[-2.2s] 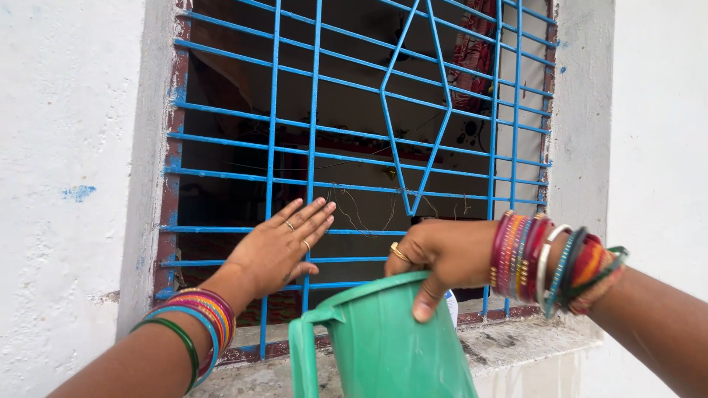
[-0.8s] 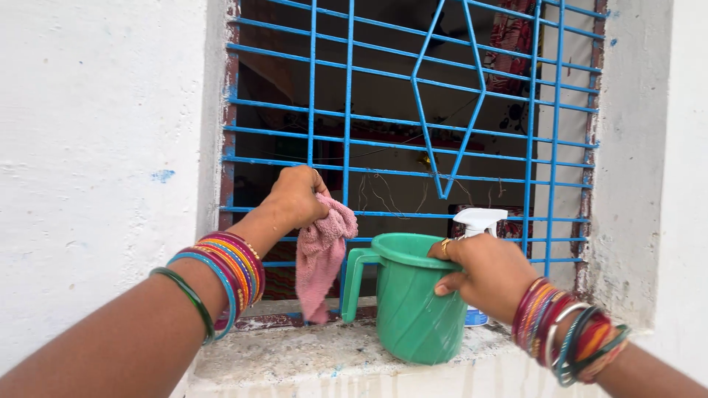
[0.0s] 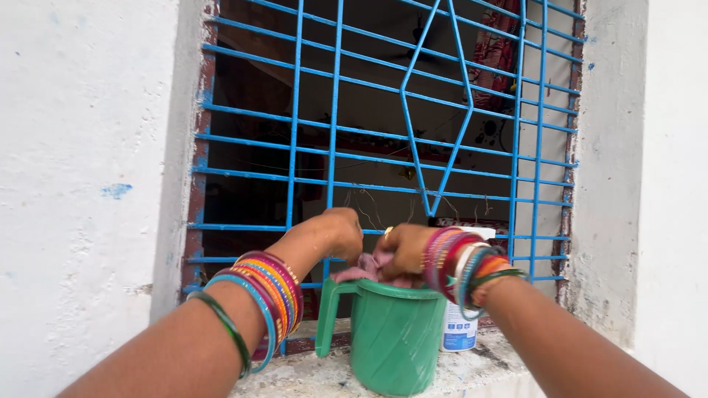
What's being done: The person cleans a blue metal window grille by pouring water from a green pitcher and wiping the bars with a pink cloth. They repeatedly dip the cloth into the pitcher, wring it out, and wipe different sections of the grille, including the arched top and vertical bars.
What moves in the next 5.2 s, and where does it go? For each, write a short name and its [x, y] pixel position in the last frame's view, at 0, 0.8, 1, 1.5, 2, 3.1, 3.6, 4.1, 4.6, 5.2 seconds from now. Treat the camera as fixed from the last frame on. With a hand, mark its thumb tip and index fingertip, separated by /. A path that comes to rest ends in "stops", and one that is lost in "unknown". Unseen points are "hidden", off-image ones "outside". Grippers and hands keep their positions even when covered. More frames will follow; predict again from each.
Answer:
pink cloth: [371, 270] [377, 239] [378, 231] [382, 213] [368, 204] [378, 217] [389, 213] [391, 203] [410, 204] [376, 189]
left hand: [363, 245]/[368, 233] [365, 258]/[371, 263] [368, 254]/[371, 258] [348, 165]/[396, 199] [356, 176]/[366, 197] [376, 197]/[383, 222] [380, 200]/[374, 202] [383, 147]/[374, 173] [394, 173]/[391, 205] [359, 135]/[359, 149]
right hand: [379, 279]/[378, 269] [391, 293]/[392, 288] [393, 297]/[385, 290] [384, 166]/[379, 155] [368, 205]/[389, 213] [374, 231]/[398, 224] [397, 207]/[414, 198] [417, 204]/[422, 193] [443, 172]/[429, 175] [376, 159]/[373, 174]

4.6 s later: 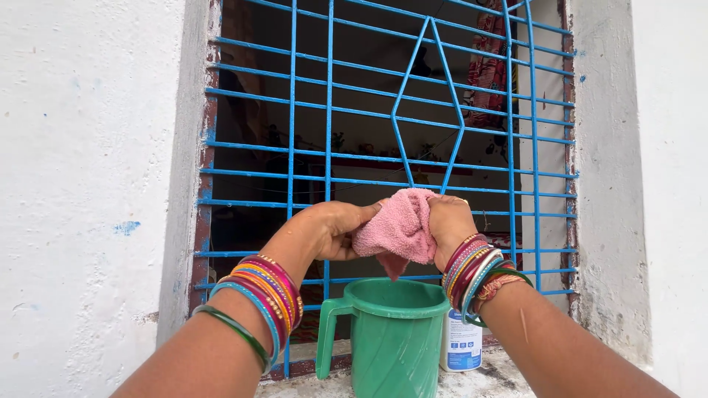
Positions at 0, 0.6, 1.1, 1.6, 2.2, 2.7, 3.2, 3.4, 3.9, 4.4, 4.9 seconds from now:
pink cloth: [400, 229] [364, 216] [379, 178] [368, 95] [369, 5] outside outside outside outside outside outside
left hand: [382, 199]/[382, 230] [345, 165]/[347, 178] [366, 149]/[373, 162] [334, 86]/[329, 60] [321, 21]/outside [300, 22]/outside [317, 9]/outside [318, 7]/outside outside [305, 1]/outside [319, 10]/outside
right hand: [430, 195]/[418, 199] [361, 189]/[360, 202] [388, 116]/[371, 134] [370, 62]/[383, 35] [362, 12]/outside outside [343, 3]/outside [340, 11]/outside outside outside outside

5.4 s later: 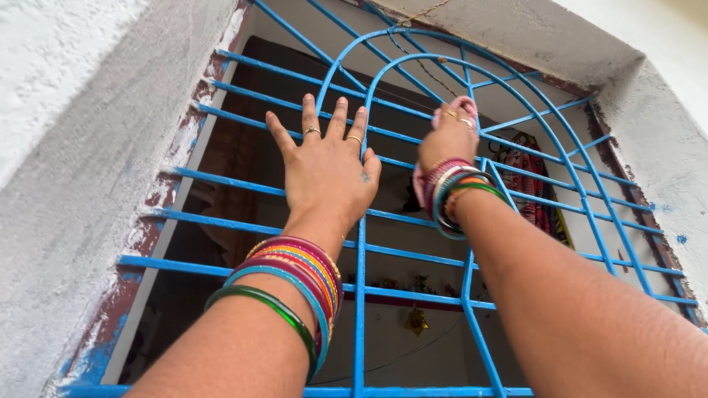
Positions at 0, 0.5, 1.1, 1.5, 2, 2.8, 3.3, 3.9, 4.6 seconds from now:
pink cloth: [456, 122] [467, 129] [449, 124] [430, 127] [462, 131] [369, 99] [351, 102] [319, 116] [328, 104]
left hand: [367, 150]/[362, 106] [366, 150]/[361, 109] [374, 148]/[370, 106] [373, 151]/[371, 107] [375, 149]/[371, 108] [337, 175]/[293, 121] [316, 168]/[303, 115] [291, 170]/[274, 106] [290, 170]/[282, 107]
right hand: [427, 137]/[438, 116] [450, 146]/[460, 114] [451, 123]/[444, 94] [431, 120]/[416, 88] [460, 141]/[463, 104] [366, 133]/[353, 85] [352, 139]/[330, 90] [327, 172]/[294, 106] [316, 142]/[299, 92]

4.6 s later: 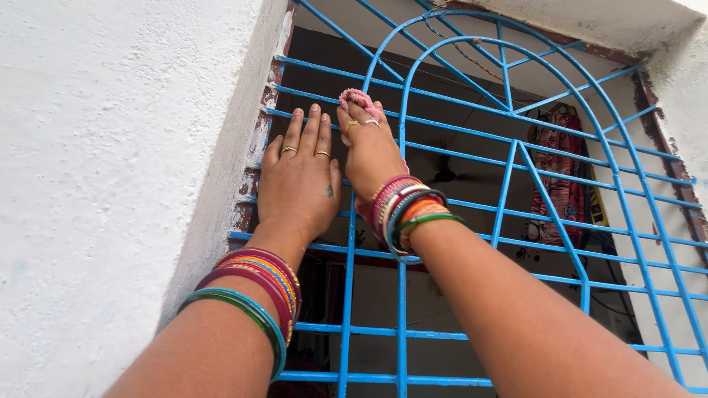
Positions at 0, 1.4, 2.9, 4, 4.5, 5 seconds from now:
pink cloth: [358, 111] [349, 149] [388, 140] [404, 162] [404, 151] [418, 145]
left hand: [334, 163]/[325, 116] [324, 193]/[310, 148] [329, 208]/[321, 164] [373, 214]/[366, 173] [376, 220]/[375, 170] [396, 219]/[388, 177]
right hand: [351, 140]/[336, 103] [343, 184]/[332, 143] [375, 197]/[373, 135] [382, 192]/[388, 160] [385, 180]/[387, 147] [396, 178]/[401, 145]

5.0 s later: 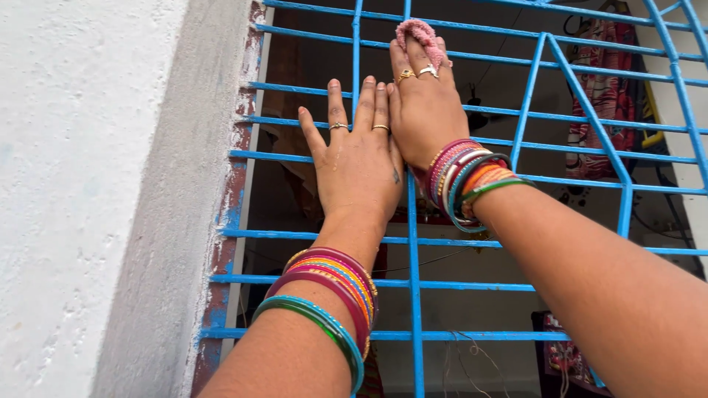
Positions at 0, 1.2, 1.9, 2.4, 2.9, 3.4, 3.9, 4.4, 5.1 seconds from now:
pink cloth: [420, 44] [445, 81] [500, 97] [504, 107] [498, 108] [489, 110] [504, 110] [509, 112] [499, 135]
left hand: [394, 134]/[383, 85] [392, 150]/[384, 89] [388, 149]/[384, 87] [443, 162]/[438, 109] [478, 169]/[427, 104] [471, 157]/[420, 100] [466, 155]/[419, 101] [427, 195]/[422, 131] [447, 197]/[428, 139]
right hand: [396, 88]/[401, 47] [425, 86]/[436, 40] [486, 84]/[504, 48] [495, 105]/[521, 60] [481, 134]/[486, 86] [476, 128]/[485, 87] [482, 109]/[507, 68] [486, 152]/[524, 81] [485, 163]/[512, 108]

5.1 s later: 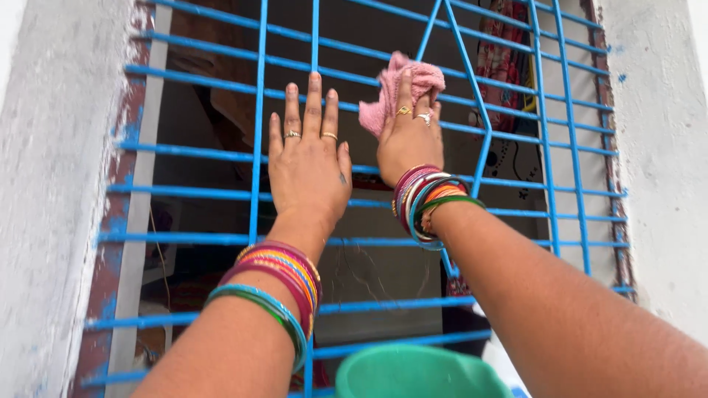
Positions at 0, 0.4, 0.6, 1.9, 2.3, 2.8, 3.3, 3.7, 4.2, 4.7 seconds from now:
pink cloth: [400, 94] [406, 111] [411, 120] hidden hidden hidden [398, 361] [396, 279] [414, 320] [428, 332]
left hand: [347, 144]/[332, 88] [368, 189]/[350, 136] [371, 206]/[350, 139] [354, 363]/[353, 342] [393, 391]/[389, 390] [385, 335]/[386, 356] [394, 247]/[415, 294] [393, 235]/[397, 312] [403, 231]/[432, 263] [413, 261]/[422, 289]
right hand: [388, 119]/[411, 69] [400, 170]/[420, 106] [400, 178]/[416, 134] outside [456, 376]/[455, 366] [424, 379]/[422, 363] [415, 342]/[406, 334] [412, 172]/[397, 166] [437, 250]/[429, 307] [439, 245]/[401, 306]

